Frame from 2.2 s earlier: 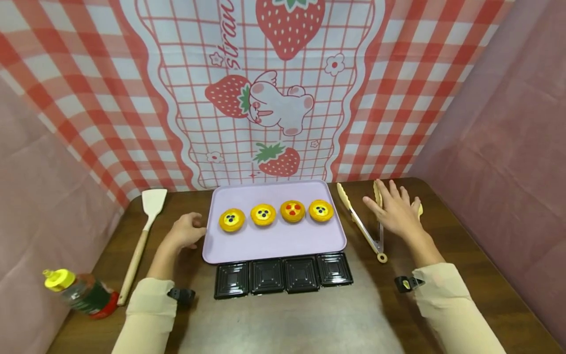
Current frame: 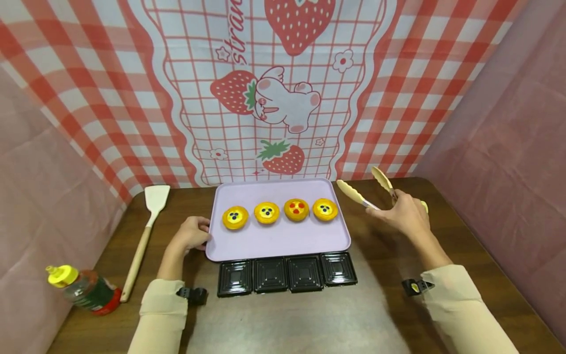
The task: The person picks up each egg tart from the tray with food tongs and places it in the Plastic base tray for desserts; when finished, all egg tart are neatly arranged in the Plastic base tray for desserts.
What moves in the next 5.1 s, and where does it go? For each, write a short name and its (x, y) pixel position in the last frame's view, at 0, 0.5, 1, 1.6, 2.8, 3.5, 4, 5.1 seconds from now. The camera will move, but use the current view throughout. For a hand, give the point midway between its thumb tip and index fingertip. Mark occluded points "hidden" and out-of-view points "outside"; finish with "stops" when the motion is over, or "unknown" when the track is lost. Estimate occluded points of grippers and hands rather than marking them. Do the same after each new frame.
cream-tipped metal food tongs: (381, 202) (364, 211) (358, 220) (356, 219) (376, 228) (387, 267) (380, 273) (375, 270)
blueberry egg tart: (325, 208) (325, 208) (325, 208) (324, 209) (337, 215) (343, 253) (339, 261) (339, 266)
right hand: (377, 207) (359, 217) (353, 221) (350, 221) (373, 231) (383, 268) (376, 274) (373, 269)

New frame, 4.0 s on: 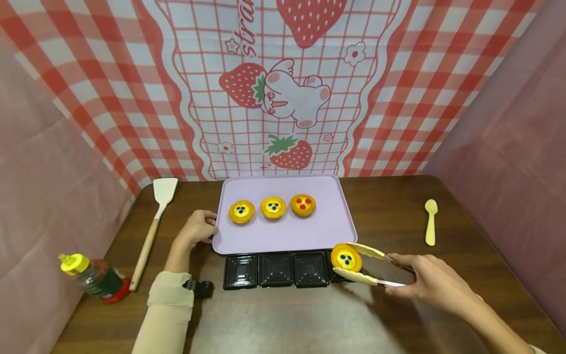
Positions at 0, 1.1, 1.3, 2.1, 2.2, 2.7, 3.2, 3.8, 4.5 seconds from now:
cream-tipped metal food tongs: (387, 271) (383, 268) (384, 264) (360, 211) (353, 205) (336, 208) (332, 212) (331, 213) (340, 210)
right hand: (384, 273) (381, 267) (381, 262) (356, 211) (350, 205) (332, 207) (329, 213) (329, 214) (338, 210)

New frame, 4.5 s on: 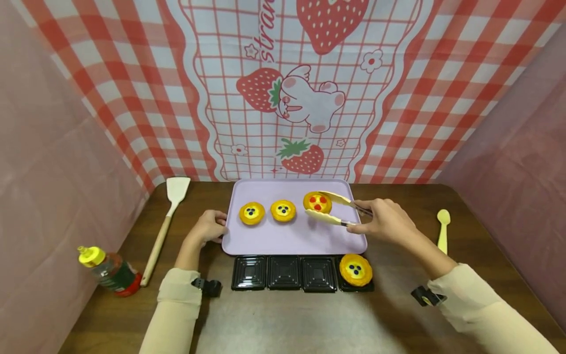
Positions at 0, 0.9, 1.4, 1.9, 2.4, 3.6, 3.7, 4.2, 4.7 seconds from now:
cream-tipped metal food tongs: (351, 215) (375, 254) (364, 272) (359, 274) (358, 275) (347, 224) (343, 216) (320, 205) (311, 213)
egg tart with red berries: (317, 203) (325, 243) (320, 266) (319, 267) stops
right hand: (349, 216) (368, 256) (359, 274) (355, 277) (353, 276) (343, 225) (338, 217) (315, 207) (310, 218)

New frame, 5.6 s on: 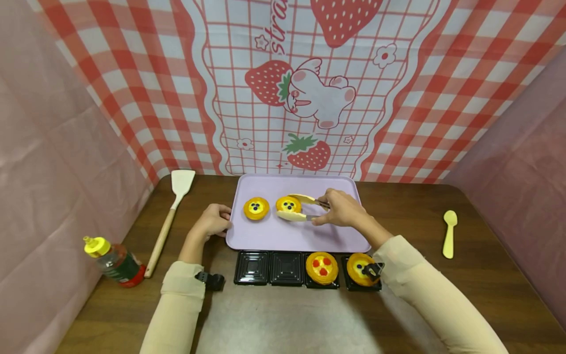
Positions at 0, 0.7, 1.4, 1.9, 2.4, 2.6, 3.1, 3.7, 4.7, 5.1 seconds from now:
cream-tipped metal food tongs: (317, 209) (329, 205) (343, 222) (337, 247) (324, 264) (323, 264) (322, 265) (323, 265) (328, 249) (327, 224)
blueberry egg tart: (288, 206) (298, 200) (301, 218) (291, 246) (285, 263) stops
right hand: (314, 212) (327, 209) (339, 228) (329, 250) (319, 266) (320, 266) (318, 267) (319, 267) (324, 251) (322, 226)

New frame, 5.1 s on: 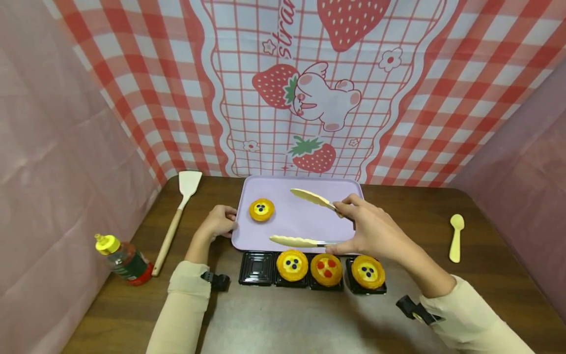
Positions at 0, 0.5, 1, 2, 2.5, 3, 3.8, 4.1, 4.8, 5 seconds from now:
cream-tipped metal food tongs: (332, 225) (309, 202) (292, 205) (289, 211) (290, 205) (295, 200) (300, 237) (296, 246) (290, 258) (289, 260)
blueberry egg tart: (262, 209) (262, 209) (262, 209) (261, 208) (261, 202) (261, 195) (258, 235) (256, 247) (255, 260) (254, 262)
right hand: (327, 228) (304, 205) (291, 211) (287, 216) (287, 209) (292, 204) (296, 239) (293, 247) (285, 260) (285, 262)

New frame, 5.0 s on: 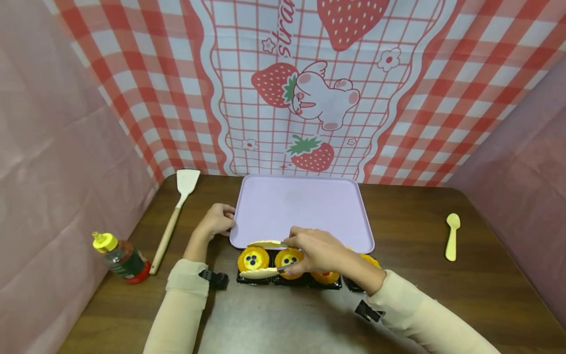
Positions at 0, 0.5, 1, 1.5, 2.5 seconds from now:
cream-tipped metal food tongs: (287, 259) (288, 259) (289, 264) (315, 255) (400, 225)
right hand: (283, 260) (285, 261) (288, 263) (310, 254) (393, 221)

